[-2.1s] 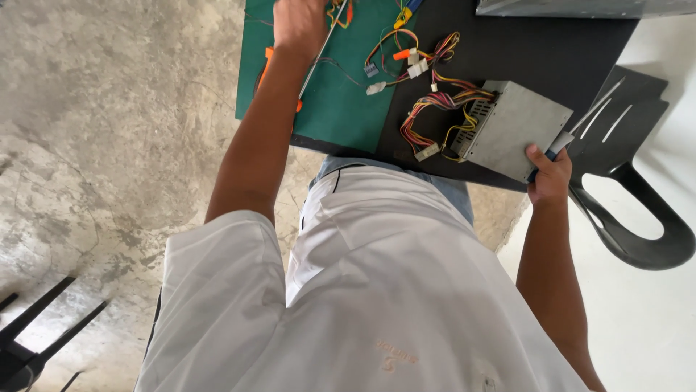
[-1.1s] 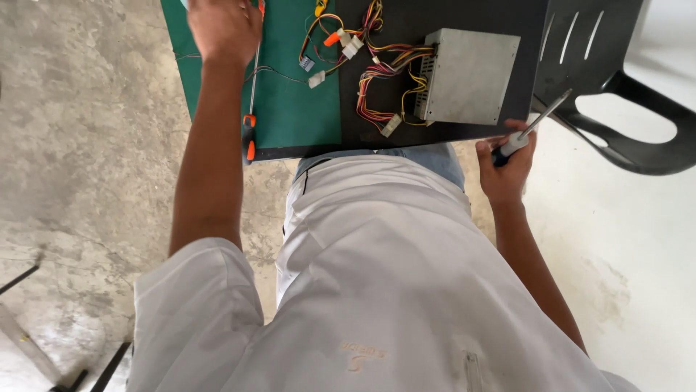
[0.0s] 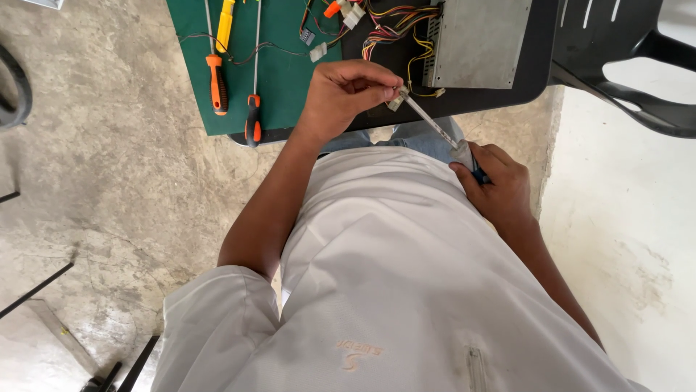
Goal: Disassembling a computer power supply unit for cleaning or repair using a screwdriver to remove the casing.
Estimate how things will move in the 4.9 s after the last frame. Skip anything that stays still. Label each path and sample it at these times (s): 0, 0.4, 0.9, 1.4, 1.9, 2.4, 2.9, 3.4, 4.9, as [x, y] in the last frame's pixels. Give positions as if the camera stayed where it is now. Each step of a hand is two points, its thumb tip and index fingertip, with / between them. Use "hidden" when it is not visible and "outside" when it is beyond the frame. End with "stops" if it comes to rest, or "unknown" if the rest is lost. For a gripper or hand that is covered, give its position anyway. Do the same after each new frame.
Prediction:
grey and blue handled screwdriver: [454, 145] [439, 150] [438, 150] [447, 146] [449, 139] [446, 128] [518, 115] [626, 88] [502, 115]
left hand: [393, 92]/[395, 84] [375, 101]/[379, 101] [385, 101]/[383, 98] [393, 92]/[391, 90] [399, 81]/[396, 82] [435, 41]/[442, 16] [531, 93]/[552, 36] [309, 85]/[306, 79] [382, 60]/[383, 55]
right hand: [453, 164]/[464, 149] [441, 166]/[452, 149] [439, 168]/[450, 153] [448, 159]/[460, 144] [448, 158]/[457, 148] [435, 153]/[427, 143] [489, 142]/[497, 130] [589, 107]/[594, 96] [513, 136]/[514, 115]

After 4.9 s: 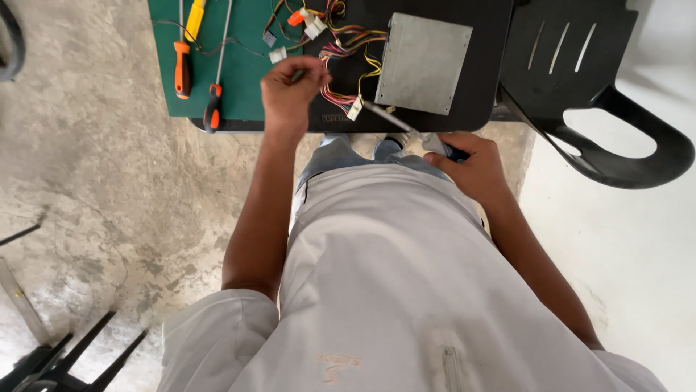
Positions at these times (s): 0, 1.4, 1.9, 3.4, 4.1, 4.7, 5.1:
grey and blue handled screwdriver: [422, 136] [437, 128] [439, 132] [440, 133] [433, 129] stops
left hand: [321, 71]/[320, 66] [378, 82]/[373, 74] [379, 91]/[376, 84] [379, 101]/[375, 87] [378, 79]/[381, 69] [383, 72]/[388, 64] [390, 75]/[393, 69]
right hand: [429, 157]/[433, 139] [441, 145]/[452, 126] [444, 147]/[453, 130] [447, 149]/[454, 129] [429, 146]/[444, 129] [432, 146]/[440, 130] [436, 144]/[446, 128]

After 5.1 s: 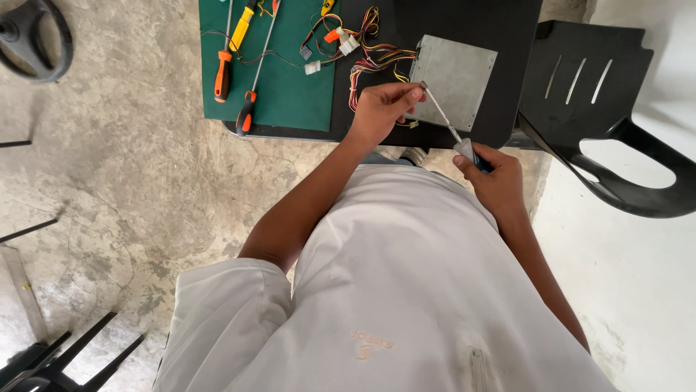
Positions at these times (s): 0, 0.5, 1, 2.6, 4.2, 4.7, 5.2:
grey and blue handled screwdriver: [459, 140] [457, 140] [423, 128] [416, 98] [429, 115] [428, 120] [438, 119]
long black and orange screwdriver: [253, 89] [253, 89] [285, 42] [274, 99] stops
left hand: [419, 90]/[421, 85] [289, 23]/[265, 8] [289, 51]/[292, 48] [359, 31]/[375, 26] unknown
right hand: [457, 158]/[468, 144] [458, 158]/[462, 146] [433, 151]/[441, 136] [426, 132]/[435, 119] [430, 154]/[447, 149] [426, 158]/[441, 151] [439, 157]/[447, 146]

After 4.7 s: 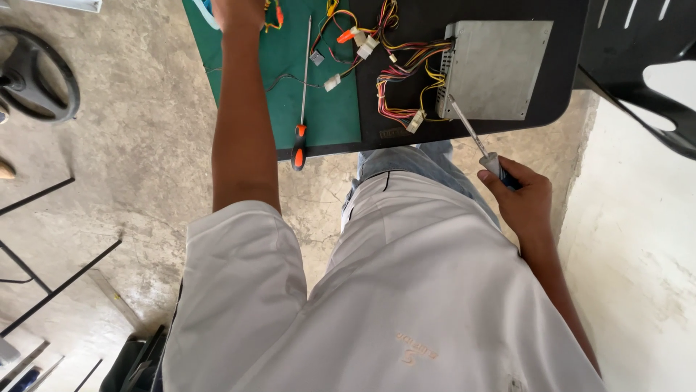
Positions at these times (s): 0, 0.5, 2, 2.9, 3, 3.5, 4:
grey power supply unit with cables: [496, 70] [496, 70] [474, 80] [469, 75] [469, 75] [467, 72] [456, 73]
grey and blue handled screwdriver: [485, 154] [497, 153] [539, 40] stops
right hand: [478, 171]/[493, 158] [493, 170]/[500, 154] [483, 125]/[474, 44] [476, 133]/[474, 38] [470, 142]/[473, 32] [458, 127]/[421, 51] [441, 128]/[435, 30]

